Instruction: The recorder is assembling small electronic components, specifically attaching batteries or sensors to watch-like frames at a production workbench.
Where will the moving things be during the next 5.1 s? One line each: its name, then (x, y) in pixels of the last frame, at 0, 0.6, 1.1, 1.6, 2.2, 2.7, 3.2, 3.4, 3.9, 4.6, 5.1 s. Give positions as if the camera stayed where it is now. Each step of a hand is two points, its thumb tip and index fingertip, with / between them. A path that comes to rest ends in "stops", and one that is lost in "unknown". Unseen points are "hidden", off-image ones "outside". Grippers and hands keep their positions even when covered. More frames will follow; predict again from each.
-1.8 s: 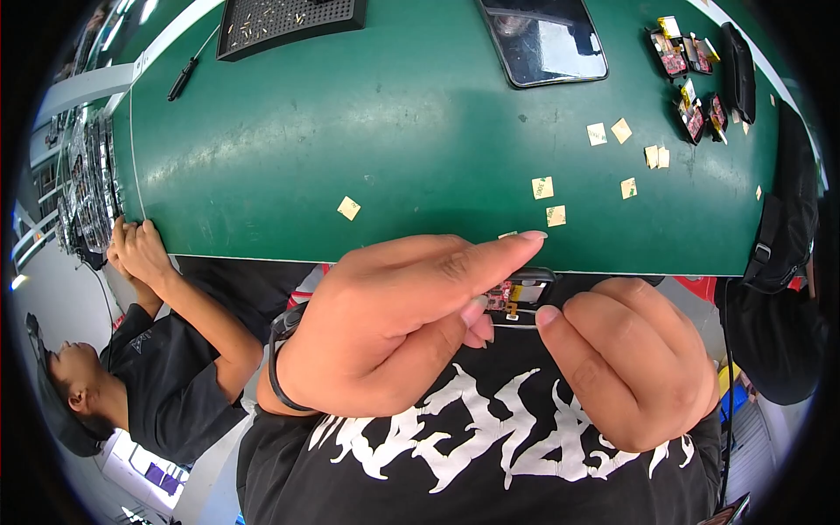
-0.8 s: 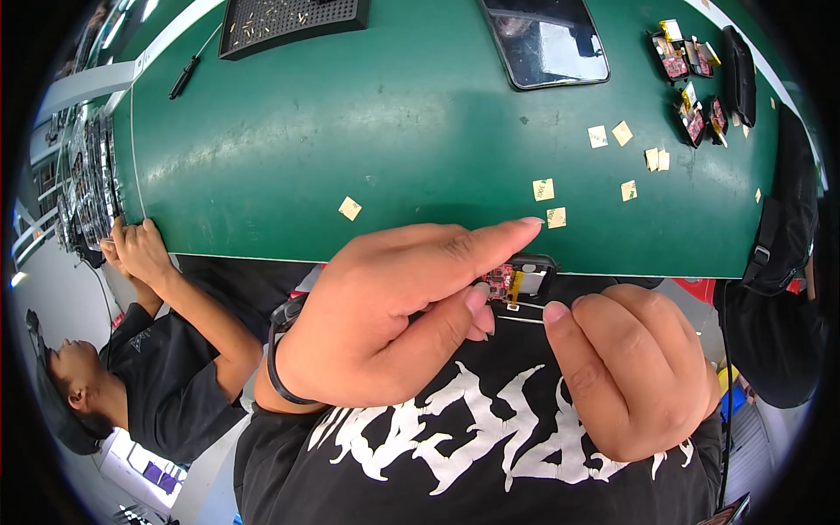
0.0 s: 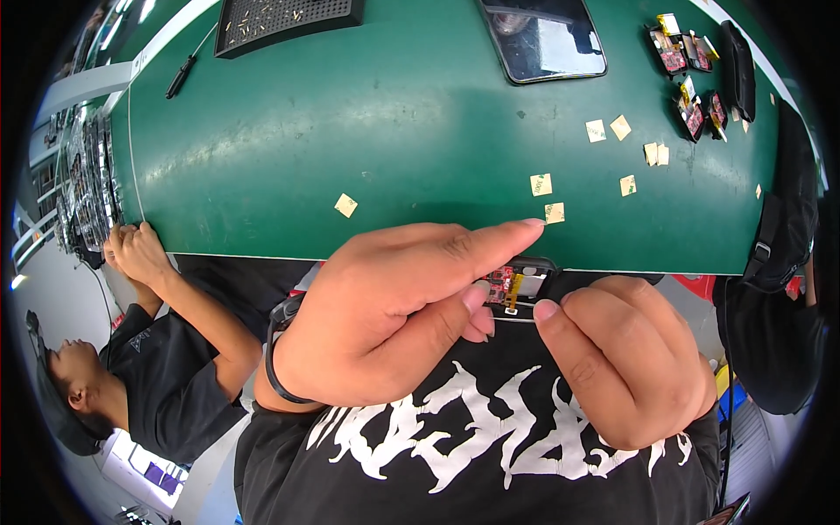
black watch case with red circuit board and battery: (517, 285) (502, 265) (334, 157) (204, 133) (184, 124) (184, 124) (184, 124) (184, 124) (184, 124) hidden hidden
black watch case with red circuit board and battery: (690, 114) (690, 114) (690, 114) (679, 109) (565, 158) (592, 175) (588, 197) (573, 199) (585, 201) (593, 207) (588, 225)
metal tweezers: (526, 312) (515, 289) (695, 197) (681, 178) (677, 188) (641, 222) (626, 232) (639, 234) (633, 226) (638, 212) (635, 206)
left hand: (466, 287)/(523, 230) (472, 281)/(514, 216) (327, 172)/(331, 135) (203, 151)/(193, 130) (563, 202)/(575, 105) (566, 197)/(607, 137) (563, 215)/(604, 166) (560, 227)/(594, 177) (563, 218)/(596, 183) (578, 240)/(625, 161) (578, 252)/(630, 169)
right hand: (566, 338)/(558, 303) (560, 332)/(552, 291) (675, 178)/(704, 143) (674, 144)/(687, 127) (674, 208)/(661, 159) (632, 229)/(655, 218) (608, 232)/(633, 228) (616, 242)/(641, 232) (613, 239)/(620, 211) (600, 224)/(606, 206) (589, 229)/(598, 214)

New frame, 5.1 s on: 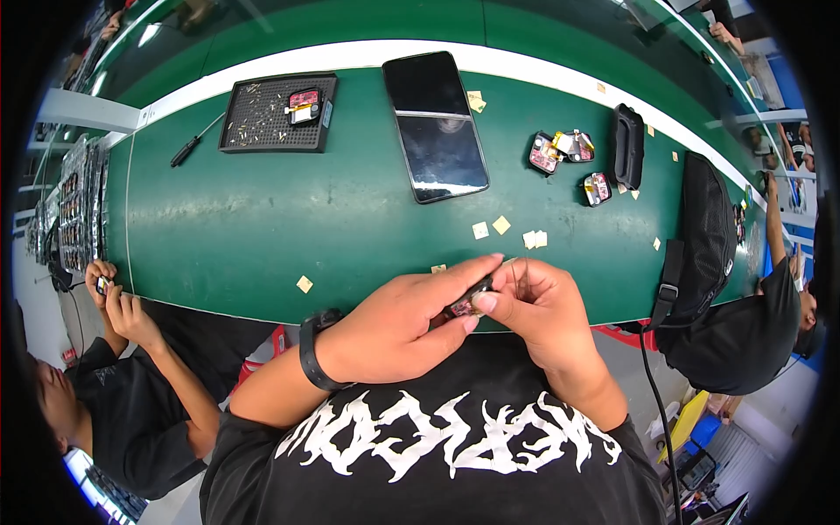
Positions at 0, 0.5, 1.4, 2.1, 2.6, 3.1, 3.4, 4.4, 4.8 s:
black watch case with red circuit board and battery: (472, 298) (480, 312) (455, 329) (286, 244) (175, 238) stops
black watch case with red circuit board and battery: (596, 189) (596, 189) (596, 189) (596, 189) (594, 206) (585, 247) (551, 317) (475, 270) (481, 275)
metal tweezers: (512, 281) (534, 311) (516, 329) hidden hidden hidden hidden (508, 330) (508, 328)
left hand: (465, 317)/(500, 256) (455, 325)/(498, 270) (425, 347)/(481, 296) (275, 253)/(273, 232) (186, 231)/(167, 213) (112, 285)/(112, 251) (513, 300)/(537, 218) (456, 280)/(477, 246) (454, 285)/(473, 260)
right hand: (475, 300)/(484, 290) (504, 319)/(508, 304) (483, 337)/(495, 322) (579, 253)/(600, 238) (569, 216)/(595, 195) (568, 265)/(593, 231) (529, 331)/(557, 273) (487, 313)/(505, 310) (489, 305)/(510, 307)

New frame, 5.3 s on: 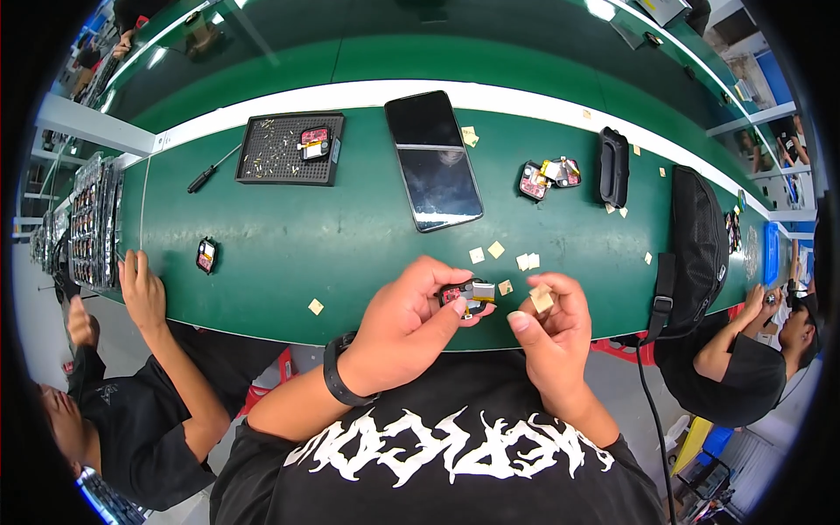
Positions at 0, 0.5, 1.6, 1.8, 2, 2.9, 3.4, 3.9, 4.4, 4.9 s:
black watch case with red circuit board and battery: (466, 297) (466, 298) (466, 307) (462, 311) (463, 307) (252, 255) stops
black watch case with red circuit board and battery: (533, 181) (533, 181) (533, 181) (533, 181) (533, 181) (530, 197) (463, 288) (465, 288) (463, 295) (469, 305)
metal tweezers: (546, 315) hidden hidden (513, 303) (513, 302) hidden hidden (525, 323) (507, 355) (488, 325)
left hand: (460, 306)/(470, 278) (456, 307)/(463, 284) (455, 322)/(463, 296) (459, 327)/(464, 301) (459, 323)/(464, 299) (250, 265)/(243, 245) (458, 298)/(475, 260) (459, 303)/(470, 264) (449, 307)/(466, 269) (456, 313)/(476, 284)
right hand: (512, 312)/(531, 284) (484, 308)/(490, 293) (473, 312)/(483, 304) (476, 311)/(481, 303) (476, 309)/(480, 301) (524, 211)/(529, 172) (468, 323)/(485, 287) (520, 295)/(511, 315) (487, 322)/(501, 316) (482, 324)/(500, 319)

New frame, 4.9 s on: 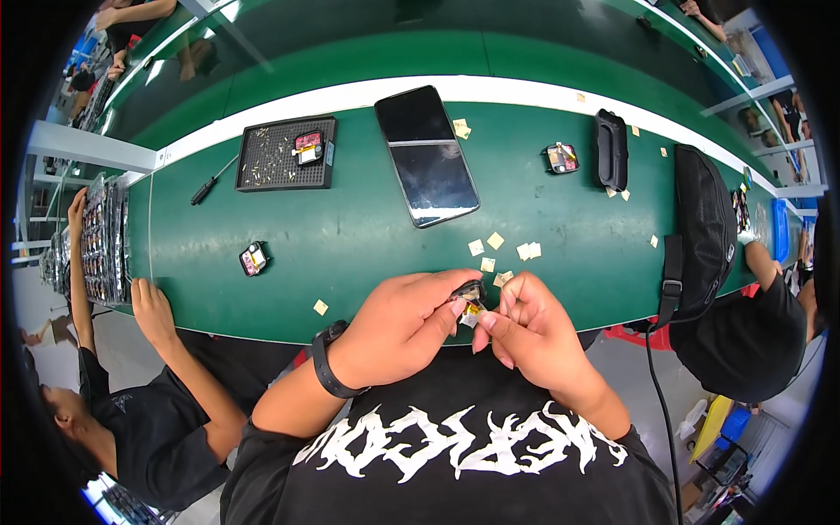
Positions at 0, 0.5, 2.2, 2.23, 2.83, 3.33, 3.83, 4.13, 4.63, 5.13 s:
black watch case with red circuit board and battery: (469, 298) (464, 302) (463, 320) (463, 319) (457, 328) (266, 268) (243, 271) (230, 273) stops
black watch case with red circuit board and battery: (560, 157) (560, 157) (560, 157) (560, 157) (560, 157) (560, 157) (542, 191) (505, 274) (481, 268) (482, 275)
metal tweezers: (491, 318) hidden hidden hidden hidden (574, 188) (563, 219) (555, 240) (539, 278) (537, 294)
left hand: (457, 307)/(476, 276) (458, 312)/(479, 282) (451, 334)/(479, 292) (451, 330)/(478, 290) (440, 350)/(470, 304) (262, 269)/(262, 264) (253, 264)/(222, 251) (511, 310)/(508, 241) (468, 285)/(490, 237) (476, 297)/(488, 248)
right hand: (484, 317)/(503, 311) (481, 331)/(492, 293) (481, 328)/(488, 324) (481, 328)/(488, 324) (479, 331)/(480, 321) (560, 186)/(582, 147) (536, 203)/(550, 165) (501, 274)/(517, 244) (536, 276)/(522, 293) (529, 295)/(530, 289)

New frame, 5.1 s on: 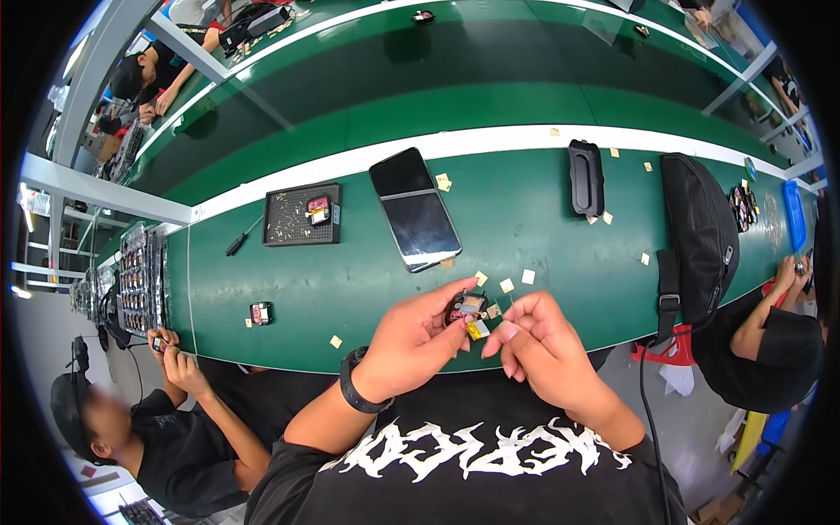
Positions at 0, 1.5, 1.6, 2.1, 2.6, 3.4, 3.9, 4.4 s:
black watch case with red circuit board and battery: (467, 310) (476, 329) (475, 328) (482, 322) (482, 324) (340, 302) (271, 294) (271, 294)
metal tweezers: (511, 323) (517, 341) (520, 341) hidden hidden hidden (560, 270) (560, 270)
black smartphone: (415, 209) (415, 209) (415, 209) (415, 209) (415, 209) (415, 209) (427, 211) (452, 273)
left hand: (462, 328)/(473, 285) (471, 338)/(489, 306) (471, 337)/(490, 305) (475, 336)/(495, 302) (476, 350)/(496, 308) (350, 311)/(349, 279) (281, 289)/(259, 274) (451, 259)/(442, 229)
right hand: (506, 324)/(510, 319) (493, 347)/(493, 329) (498, 341)/(500, 330) (493, 334)/(496, 330) (485, 329)/(497, 303) (531, 271)/(538, 236) (438, 254)/(464, 192) (459, 316)/(484, 272)

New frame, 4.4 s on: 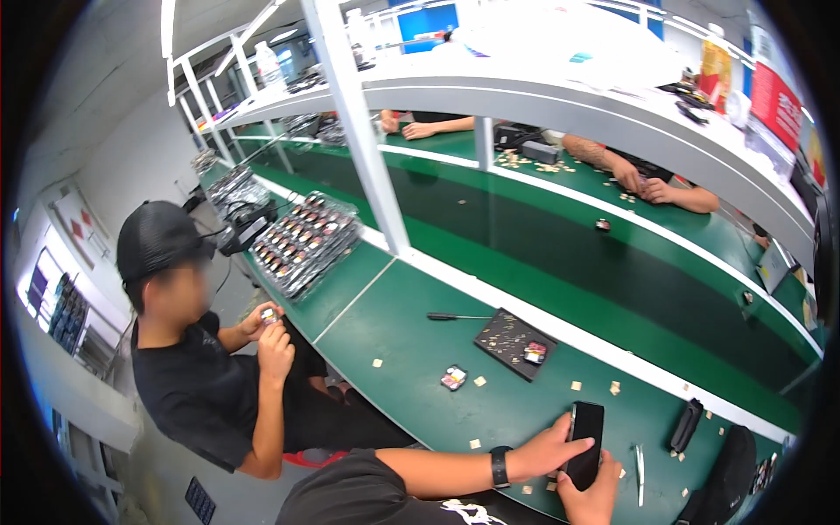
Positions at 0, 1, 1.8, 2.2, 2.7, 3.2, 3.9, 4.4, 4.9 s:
black smartphone: (584, 445) (568, 414) (588, 402) (592, 403) (589, 404) (585, 396) stops
bunch of black watch cases: hidden hidden hidden hidden hidden hidden hidden (680, 489) (596, 464)
left hand: (591, 436)/(590, 414) (530, 460)/(528, 428) (561, 448)/(584, 423) (570, 462)/(586, 437) (570, 447)/(588, 415) (562, 454)/(575, 425) (551, 475)/(562, 449) stops
right hand: (563, 475)/(598, 455) outside (748, 469)/(761, 464) unknown

